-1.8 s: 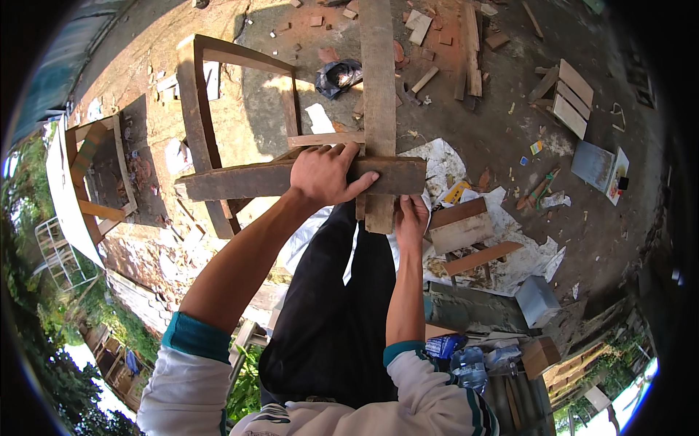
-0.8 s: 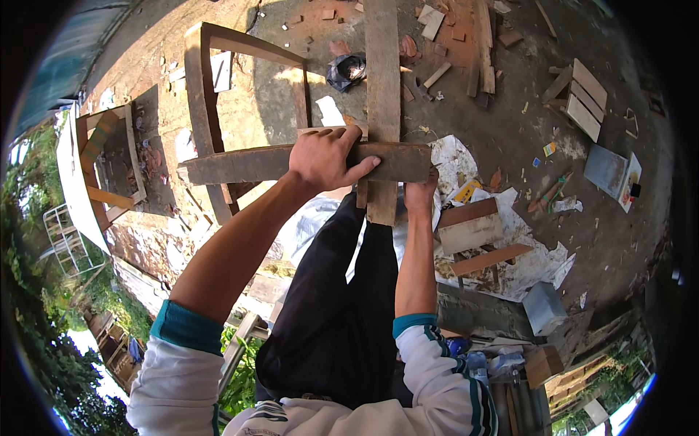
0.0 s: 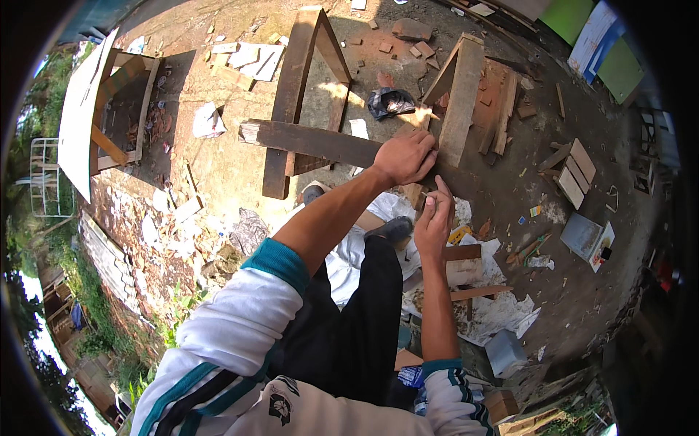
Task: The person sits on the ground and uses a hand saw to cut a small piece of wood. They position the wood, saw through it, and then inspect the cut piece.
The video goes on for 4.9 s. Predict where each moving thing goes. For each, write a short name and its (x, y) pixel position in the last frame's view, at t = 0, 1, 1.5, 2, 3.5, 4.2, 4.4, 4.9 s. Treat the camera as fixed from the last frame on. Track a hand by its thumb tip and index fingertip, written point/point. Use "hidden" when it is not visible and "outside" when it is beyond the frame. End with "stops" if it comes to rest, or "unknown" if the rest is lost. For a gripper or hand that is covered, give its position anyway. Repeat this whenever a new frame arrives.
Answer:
long dark wooden plank with a white stripe: (355, 150) (324, 154) (335, 145) stops
small thin nail: hidden (424, 151) (309, 95) hidden (301, 122) (300, 115) (300, 114) (299, 109)
left hand: (436, 157)/(430, 148) (346, 130)/(342, 129) (341, 122)/(334, 125) (339, 120)/(329, 128) stops
right hand: (431, 198)/(432, 196) (426, 149)/(431, 152) (312, 91)/(314, 92) (299, 127)/(299, 128) (299, 121)/(302, 123) (306, 145)/(307, 142) (302, 139)/(303, 137) (296, 109)/(299, 111)

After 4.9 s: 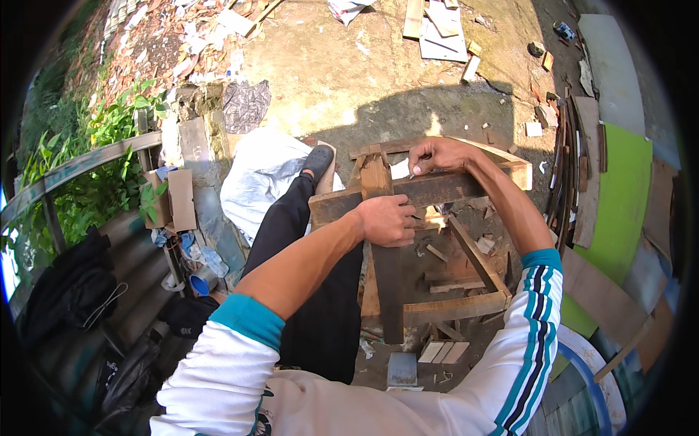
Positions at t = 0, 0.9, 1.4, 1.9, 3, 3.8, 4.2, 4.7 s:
long dark wooden plank with a white stripe: (384, 246) (383, 247) (386, 247) (386, 247) (386, 246) (382, 251) (387, 256) (396, 263)
small thin nail: (412, 177) hidden hidden hidden (407, 168) (458, 173) (454, 300) hidden
left hand: (411, 242)/(397, 234) (411, 241)/(398, 233) (414, 243)/(400, 234) (413, 244)/(400, 234) (411, 242)/(398, 232) (407, 242)/(394, 232) (403, 237)/(396, 222) (374, 263)/(417, 250)
right hand: (411, 175)/(410, 175) (363, 175)/(361, 177) (374, 177)/(368, 171) (375, 178)/(371, 169) (410, 166)/(409, 166) (466, 178)/(465, 180) (457, 304)/(454, 301) (332, 356)/(331, 352)

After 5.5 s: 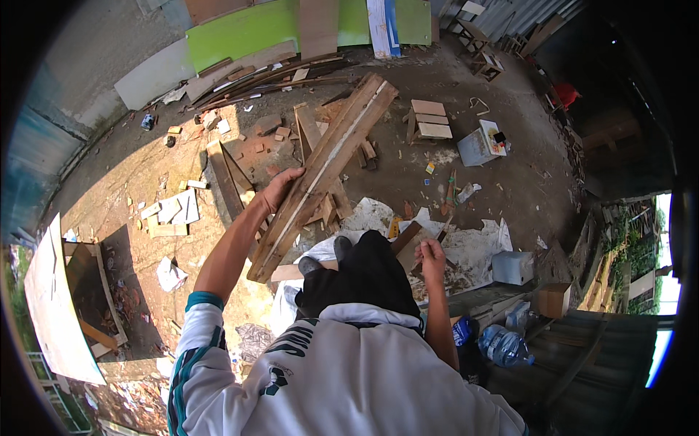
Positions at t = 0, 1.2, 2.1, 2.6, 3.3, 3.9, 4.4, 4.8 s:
long dark wooden plank with a white stripe: (322, 172) (402, 128) (420, 89) (375, 127) (383, 105) (371, 146) (366, 137) (366, 136)
small thin nail: hidden hidden hidden (432, 87) (386, 73) (383, 126) hidden hidden
left hand: (298, 166)/(317, 183) (397, 139)/(387, 147) (422, 107)/(404, 87) (388, 143)/(372, 148) (386, 104)/(394, 111) (380, 146)/(369, 152) (373, 142)/(359, 136) (364, 130)/(356, 123)
right hand: (423, 242)/(421, 242) (457, 170)/(455, 167) (461, 118)/(457, 118) (435, 83)/(431, 85) (382, 71)/(382, 73) (385, 125)/(382, 126) (370, 135)/(369, 136) (369, 130)/(368, 132)

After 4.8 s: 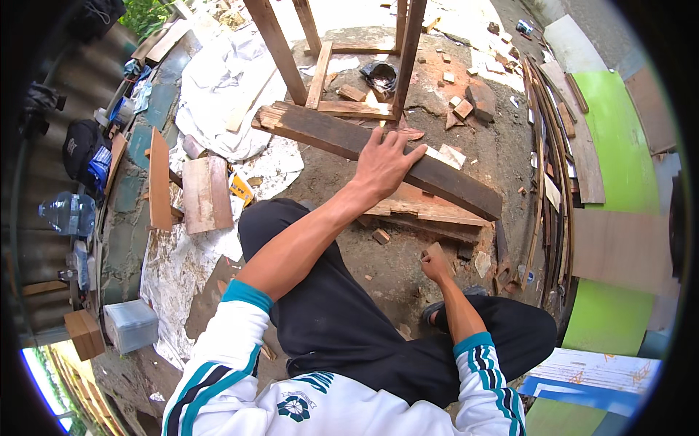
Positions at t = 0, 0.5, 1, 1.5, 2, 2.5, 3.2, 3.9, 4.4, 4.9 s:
long dark wooden plank with a white stripe: (380, 153) (368, 203) (346, 208) (355, 207) (358, 212) (358, 208) (407, 179) (385, 184) (383, 195) (386, 201)
left hand: (401, 160)/(423, 144) (386, 227)/(394, 210) (389, 240)/(380, 225) (396, 241)/(386, 224) (401, 244)/(391, 230) (399, 234)/(385, 213) (394, 186)/(387, 169) (379, 176)/(372, 172) (384, 187)/(374, 182) (388, 191)/(377, 189)
right hand: (423, 263)/(422, 262) (412, 278)/(411, 272) (413, 269)/(413, 270) (417, 273)/(419, 270) (416, 278)/(419, 273) (414, 281)/(415, 265) (482, 255)/(482, 238) (450, 240)/(461, 221) (436, 241)/(447, 225) (460, 232)/(475, 220)

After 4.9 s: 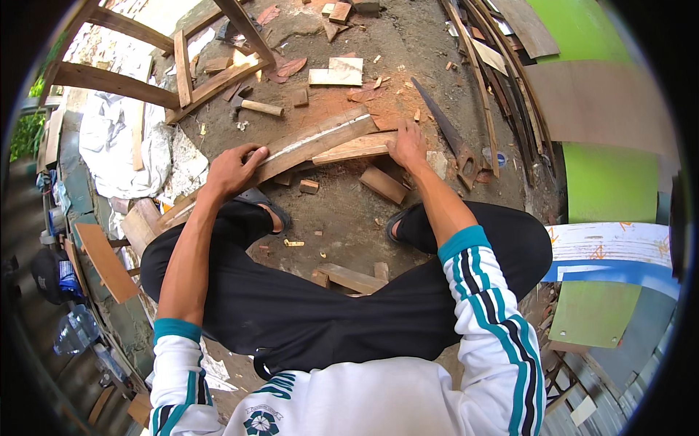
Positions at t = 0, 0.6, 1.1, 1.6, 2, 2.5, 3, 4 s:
long dark wooden plank with a white stripe: (273, 159) (314, 148) (319, 151) (315, 148) (321, 152) (325, 155) (317, 150) (317, 155)
hand saw with a wooden handle: (449, 131) (449, 131) (449, 131) (449, 131) (449, 131) (449, 131) (445, 132) (450, 108)
light notched wooden beam: (344, 150) (362, 154) stops
left hand: (264, 151)/(260, 151) (319, 143)/(301, 136) (323, 156)/(309, 144) (329, 151)/(313, 133) (327, 162)/(312, 143) (334, 163)/(325, 140) (333, 155)/(324, 132) (336, 155)/(326, 132)
right hand: (389, 142)/(401, 120) (437, 170)/(452, 165) (423, 153)/(426, 151) (448, 184)/(452, 164) (444, 213)/(450, 199) (447, 203)/(454, 186) (457, 171)/(476, 176) (472, 136)/(471, 137)

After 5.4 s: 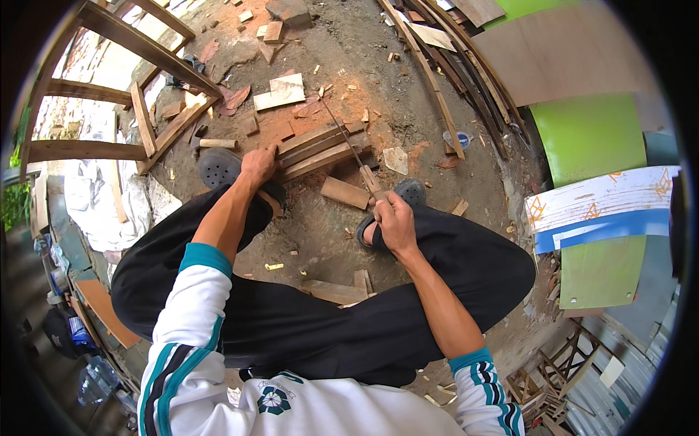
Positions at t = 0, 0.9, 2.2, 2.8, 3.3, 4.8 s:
long dark wooden plank with a white stripe: (284, 155) (292, 166) (296, 160) (305, 154) (304, 157) (313, 156)
hand saw with a wooden handle: (355, 155) (373, 141) (384, 171) (361, 158) (355, 158) (356, 152)
left hand: (279, 165)/(272, 154) (284, 173)/(280, 161) (335, 145)/(320, 140) (341, 140)/(327, 137) (338, 136)/(324, 139) (345, 142)/(330, 149)
right hand: (380, 200)/(372, 205) (390, 189)/(380, 194) (399, 198)/(393, 203) (381, 212)/(380, 216) (364, 198)/(370, 216) (367, 189)/(372, 207)

